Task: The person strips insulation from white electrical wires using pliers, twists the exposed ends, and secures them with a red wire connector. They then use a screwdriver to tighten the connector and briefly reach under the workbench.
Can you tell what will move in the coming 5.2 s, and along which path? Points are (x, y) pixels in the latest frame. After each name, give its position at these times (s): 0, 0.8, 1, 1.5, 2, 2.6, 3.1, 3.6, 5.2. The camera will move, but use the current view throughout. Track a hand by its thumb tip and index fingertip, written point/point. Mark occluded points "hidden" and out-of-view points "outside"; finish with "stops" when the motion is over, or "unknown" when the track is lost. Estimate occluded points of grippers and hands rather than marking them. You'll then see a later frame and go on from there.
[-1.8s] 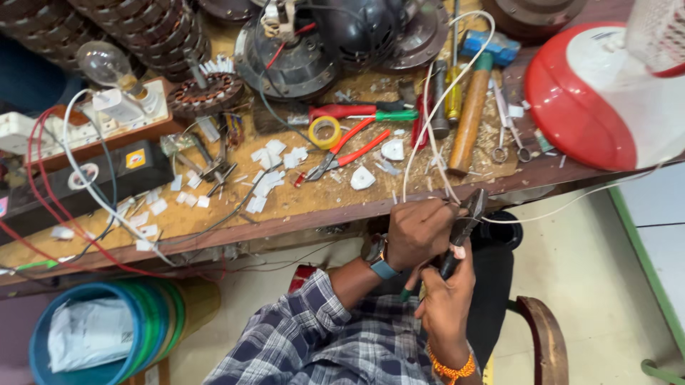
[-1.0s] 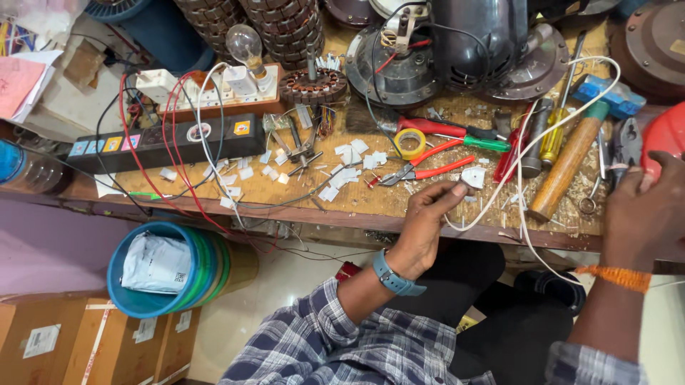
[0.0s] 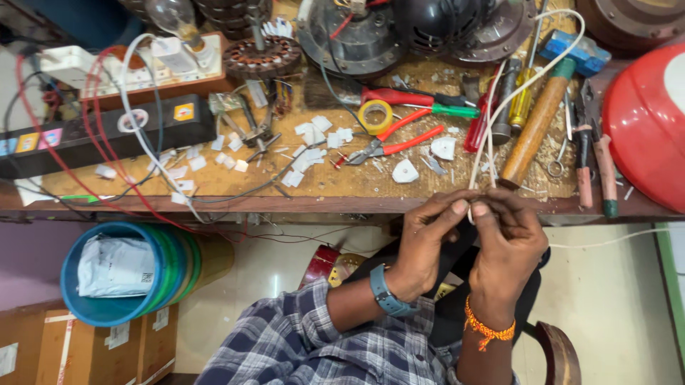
white electrical wire: (487, 130) (467, 139) (470, 139) (473, 145) (469, 152) (474, 159) (509, 139) (509, 162) (465, 138)
left hand: (459, 206)/(472, 197) (452, 231)/(451, 199) (447, 227)/(452, 203) (455, 226)/(460, 228) (474, 229)/(480, 224) (463, 219)/(471, 225) (503, 234)/(514, 216) (515, 265)/(514, 256) (470, 263)/(475, 258)
right hand: (477, 205)/(490, 192) (467, 219)/(480, 223) (466, 220)/(483, 225) (490, 227)/(495, 235) (490, 234)/(483, 243) (485, 240)/(481, 244) (542, 223)/(540, 222) (492, 238)/(489, 227) (498, 226)/(500, 225)

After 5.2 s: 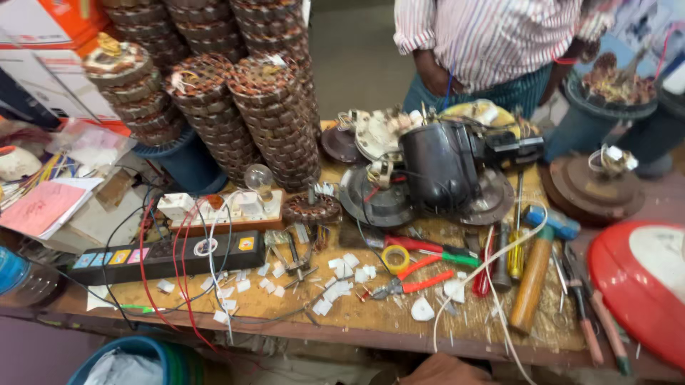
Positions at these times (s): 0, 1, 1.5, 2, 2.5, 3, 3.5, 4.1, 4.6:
pliers with pink and black handles: (585, 299) (585, 299) (630, 346) outside outside outside outside outside outside
white electrical wire: (471, 276) (498, 272) (502, 280) (498, 277) (491, 276) (486, 275) (494, 278) (490, 284) (493, 285)
left hand: outside (520, 375)/(520, 369) (507, 362)/(513, 367) (522, 368)/(521, 359) (507, 377)/(507, 366) (511, 379)/(511, 369) (510, 373)/(515, 371) (489, 354)/(495, 356) (507, 383)/(509, 367)
right hand: (514, 368)/(515, 367) (604, 319)/(622, 333) (608, 367)/(616, 337) outside outside outside outside (525, 384)/(547, 384) outside/(538, 383)

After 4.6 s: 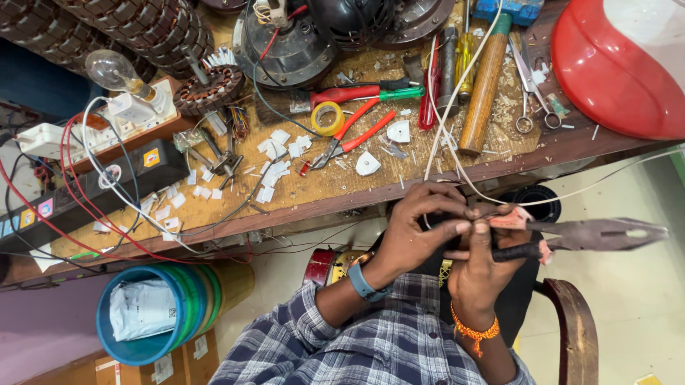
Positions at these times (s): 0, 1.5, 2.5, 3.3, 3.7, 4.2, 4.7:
pliers with pink and black handles: (551, 235) (556, 213) (518, 187) (531, 204) (534, 200) (516, 223) (487, 219)
white electrical wire: (442, 124) (437, 117) (447, 141) (447, 149) (440, 141) (439, 156) (425, 155)
left hand: (465, 227)/(466, 210) (450, 238)/(467, 230) (434, 233)/(449, 222) (427, 212)/(426, 190) (398, 197)/(395, 189) (418, 219)/(414, 197) (394, 222)/(397, 202)
right hand: (481, 225)/(502, 213) (482, 214)/(505, 201) (469, 213)/(469, 191) (450, 202)/(469, 194) (457, 203)/(474, 190) (435, 210)/(465, 195) (420, 213)/(442, 203)

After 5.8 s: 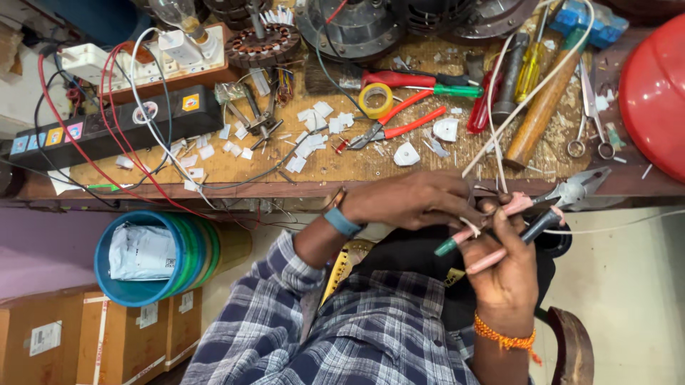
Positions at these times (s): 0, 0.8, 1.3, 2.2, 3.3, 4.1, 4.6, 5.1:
pliers with pink and black handles: (535, 212) (553, 232) (594, 234) (532, 259) (516, 258) (516, 261) (582, 290) (522, 269)
white electrical wire: (496, 137) (507, 144) (502, 160) (497, 151) (505, 152) (531, 176) (527, 199) (511, 189)
left hand: (454, 229)/(484, 218) (478, 237)/(500, 232) (492, 254)/(462, 238) (491, 231)/(508, 219) (494, 247)/(493, 228) (506, 233)/(514, 231) (454, 141)/(466, 157) (450, 137)/(468, 144)
right hand: (500, 214)/(504, 199) (529, 230)/(524, 216) (524, 236)/(543, 220) (510, 262)/(504, 245) (487, 275)/(495, 259) (459, 281)/(481, 253) (527, 310)/(588, 262) (494, 295)/(528, 253)

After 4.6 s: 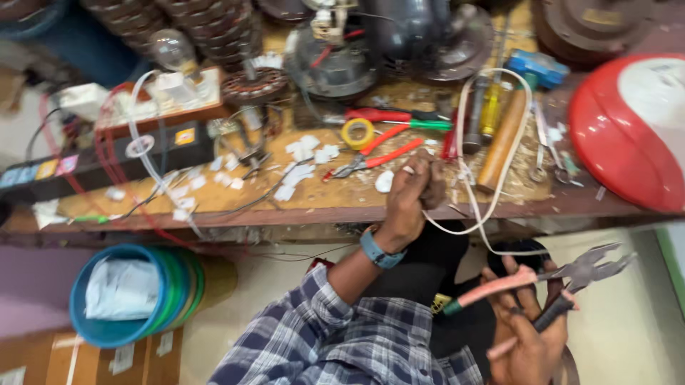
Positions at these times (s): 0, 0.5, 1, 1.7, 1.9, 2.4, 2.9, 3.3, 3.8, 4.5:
pliers with pink and black handles: (546, 287) (494, 274) (473, 265) (475, 260) (475, 258) (479, 256) (599, 277) (551, 147) (547, 130) (547, 130)
white electrical wire: (490, 209) (475, 199) (492, 186) (498, 182) (496, 181) (476, 180) (482, 192) (462, 176) (467, 171) (471, 176)
left hand: (423, 162)/(435, 176) (419, 158)/(435, 163) (470, 209)/(468, 204) (484, 233)/(495, 221) (477, 239)/(479, 221) (469, 237)/(483, 222) (426, 142)/(431, 153) (394, 144)/(403, 159) (456, 215)/(458, 211) (449, 235)/(462, 225)
right hand: (504, 314)/(550, 265) (474, 304)/(499, 262) (456, 306)/(475, 269) (461, 284)/(479, 251) (459, 281)/(477, 249) (450, 286)/(482, 243) (553, 289)/(620, 265) (546, 167)/(565, 142) (471, 223)/(487, 200) (466, 220)/(469, 222)

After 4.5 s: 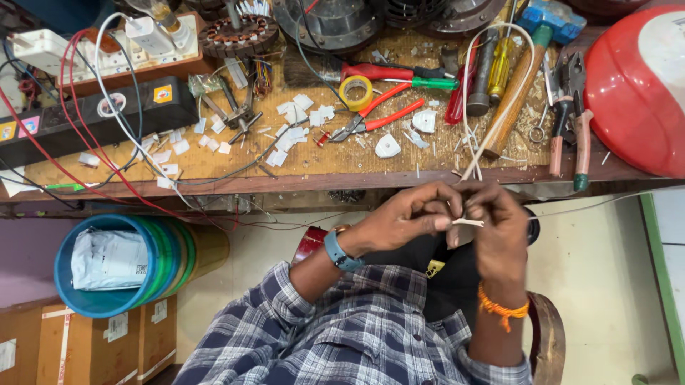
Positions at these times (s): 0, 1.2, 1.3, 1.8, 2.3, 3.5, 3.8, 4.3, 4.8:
pliers with pink and black handles: (572, 112) (617, 101) (622, 98) (570, 116) stops
white electrical wire: (476, 158) (491, 142) (496, 142) (485, 162) (493, 170) (494, 181) (497, 180) (483, 188) (476, 182)
steel scissors: (548, 101) (548, 101) (548, 101) (548, 101) (583, 117) (488, 241) (488, 253) (494, 257) (497, 258)
left hand: (453, 223)/(466, 211) (434, 214)/(453, 199) (435, 220)/(458, 206) (427, 206)/(437, 193) (439, 224)/(452, 216) (459, 228)/(463, 218) (462, 242)/(470, 218) (463, 242)/(468, 238) (467, 240)/(476, 237)
right hand: (468, 204)/(470, 206) (622, 129)/(655, 121) (579, 138)/(619, 125) (568, 163)/(605, 136) (563, 169)/(594, 148) (483, 287)/(492, 254) (475, 298)/(487, 268) (468, 307)/(490, 269) (478, 315)/(498, 279)

